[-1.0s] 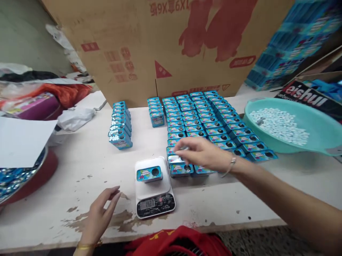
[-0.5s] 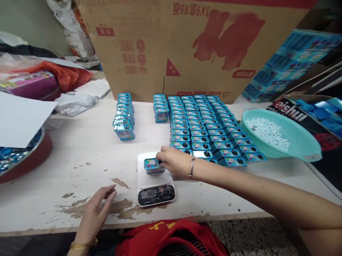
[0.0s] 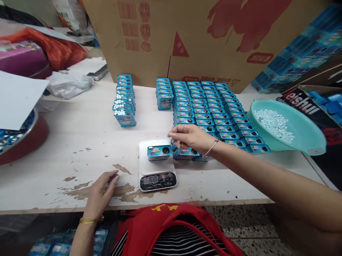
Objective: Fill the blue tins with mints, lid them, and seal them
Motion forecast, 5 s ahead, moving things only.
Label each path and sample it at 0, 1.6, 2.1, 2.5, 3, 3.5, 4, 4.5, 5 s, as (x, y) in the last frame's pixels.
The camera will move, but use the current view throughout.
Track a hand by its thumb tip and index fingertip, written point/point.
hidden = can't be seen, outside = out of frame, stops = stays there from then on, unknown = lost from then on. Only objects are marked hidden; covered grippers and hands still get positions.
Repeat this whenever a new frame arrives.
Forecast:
left hand: (119, 178)/(119, 173) (125, 157)/(123, 147) (128, 165)/(128, 160) (128, 174)/(128, 168) (127, 178)/(128, 174) (127, 179)/(128, 174) (127, 178)/(128, 174) (134, 175)/(126, 162) (158, 161)/(169, 153)

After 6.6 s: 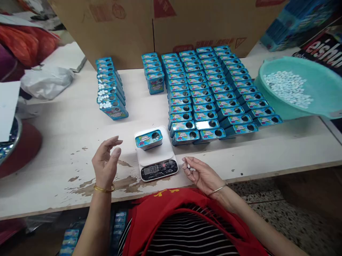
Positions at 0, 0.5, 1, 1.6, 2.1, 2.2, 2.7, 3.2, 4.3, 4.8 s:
blue mint tin: (149, 139) (149, 139) (149, 139) (149, 139) (149, 139) (149, 139) (149, 139) (147, 100) (158, 86) (158, 86)
blue mint tin: (114, 110) (114, 110) (114, 110) (114, 110) (114, 110) (114, 110) (114, 110) (114, 110) (114, 109) (154, 138)
handful of white mints: (190, 167) hidden hidden (181, 143) (189, 154) (191, 156) (197, 166) (196, 163) (196, 167) (198, 167)
left hand: (119, 148)/(117, 138) (129, 148)/(126, 137) (128, 148)/(126, 138) (120, 152)/(118, 145) (119, 152)/(118, 146) (118, 152)/(117, 146) (130, 142)/(129, 135) (149, 106)/(147, 98) (119, 112)/(119, 113) (161, 142)/(156, 139)
right hand: (186, 158)/(184, 160) (163, 142)/(160, 144) (154, 132)/(149, 134) (175, 134)/(167, 134) (156, 133)/(155, 127) (166, 138)/(164, 140) (192, 153)/(191, 161) (189, 150)/(187, 160) (189, 154)/(186, 162) (192, 154)/(189, 161)

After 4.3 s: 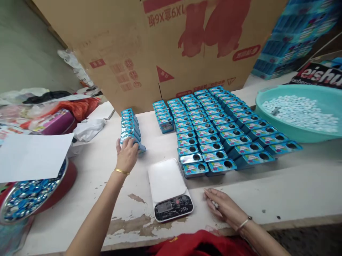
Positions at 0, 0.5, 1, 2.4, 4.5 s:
blue mint tin: (135, 146) (167, 172) (165, 173) stops
left hand: (138, 149)/(138, 150) (173, 176)/(168, 173) (136, 182)/(133, 175) (163, 174)/(168, 174) (138, 198)/(140, 193)
right hand: (204, 188)/(204, 198) (206, 188)/(207, 196) (207, 193)/(208, 199) (172, 166)/(162, 161) unknown

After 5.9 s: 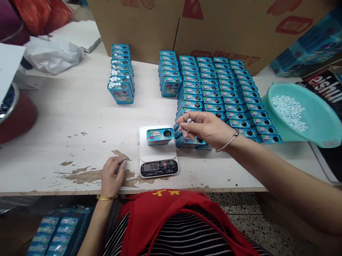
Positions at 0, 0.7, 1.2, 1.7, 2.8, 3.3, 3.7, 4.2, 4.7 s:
blue mint tin: (160, 136) (160, 136) (169, 87) (173, 90) stops
blue mint tin: (121, 92) (121, 92) (121, 92) (118, 88) (162, 137) stops
handful of white mints: (189, 122) (184, 123) (209, 161) (197, 163) (207, 172) (208, 153) (199, 140) (189, 126) hidden
left hand: (125, 162)/(127, 159) (133, 157)/(128, 143) (168, 91)/(169, 83) (125, 94)/(122, 89) (127, 133)/(124, 122) (137, 144)/(140, 136) (148, 143)/(154, 135) (151, 144)/(160, 134) (147, 141)/(154, 133)
right hand: (178, 126)/(177, 124) (174, 123)/(170, 126) (206, 147)/(195, 152) (194, 153)/(184, 158) (202, 172)/(195, 170) (195, 153)/(192, 155) (172, 132)/(170, 133) (179, 125)/(175, 124) (191, 133)/(189, 140)

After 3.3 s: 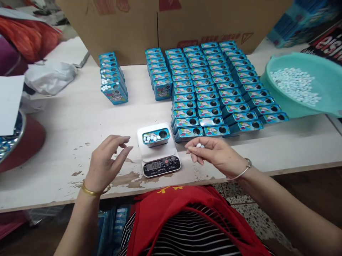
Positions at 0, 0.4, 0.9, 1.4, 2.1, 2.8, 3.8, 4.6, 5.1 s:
blue mint tin: (156, 138) (156, 138) (156, 138) (156, 138) (156, 138) (156, 138) (156, 138) (155, 135) (153, 102)
handful of white mints: (200, 146) (189, 135) (176, 122) hidden hidden hidden hidden hidden hidden
left hand: (131, 148)/(132, 140) (141, 145)/(146, 137) (145, 146)/(151, 135) (140, 144)/(145, 135) (145, 153)/(149, 141) (139, 150)/(138, 136) (137, 143)/(137, 132) (156, 144)/(152, 121) (157, 106)/(152, 99)
right hand: (187, 148)/(186, 150) (162, 131)/(160, 133) (166, 123)/(164, 123) (178, 130)/(180, 136) (186, 132)/(185, 140) (176, 129)/(173, 132) (192, 160)/(190, 160) (170, 132)/(167, 139) (188, 140)/(181, 145)

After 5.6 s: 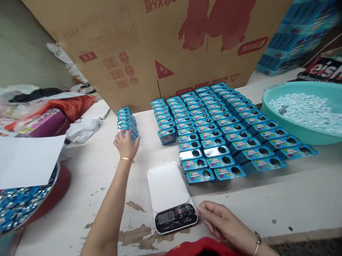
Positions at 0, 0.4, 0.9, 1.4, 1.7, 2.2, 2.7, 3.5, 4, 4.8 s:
blue mint tin: (127, 135) (135, 148) (169, 186) (166, 191) stops
handful of white mints: hidden (213, 224) (215, 222) (218, 220) (209, 217) (196, 212) (185, 208) (192, 214) (197, 218) (206, 224)
left hand: (141, 137)/(134, 132) (137, 151)/(137, 150) (176, 192)/(172, 180) (139, 204)/(138, 195) (147, 209)/(145, 196) (161, 207)/(152, 185) (164, 199)/(156, 179) (165, 209)/(167, 211) (131, 206)/(132, 202) (156, 197)/(159, 195)
right hand: (198, 206)/(198, 218) (206, 226)/(202, 221) (211, 231)/(213, 238) (205, 218)/(205, 221) (199, 194)/(191, 189) (191, 188)/(186, 188) (180, 190)/(174, 201) (163, 199)/(160, 197) (193, 206)/(184, 206) (202, 212)/(194, 211)

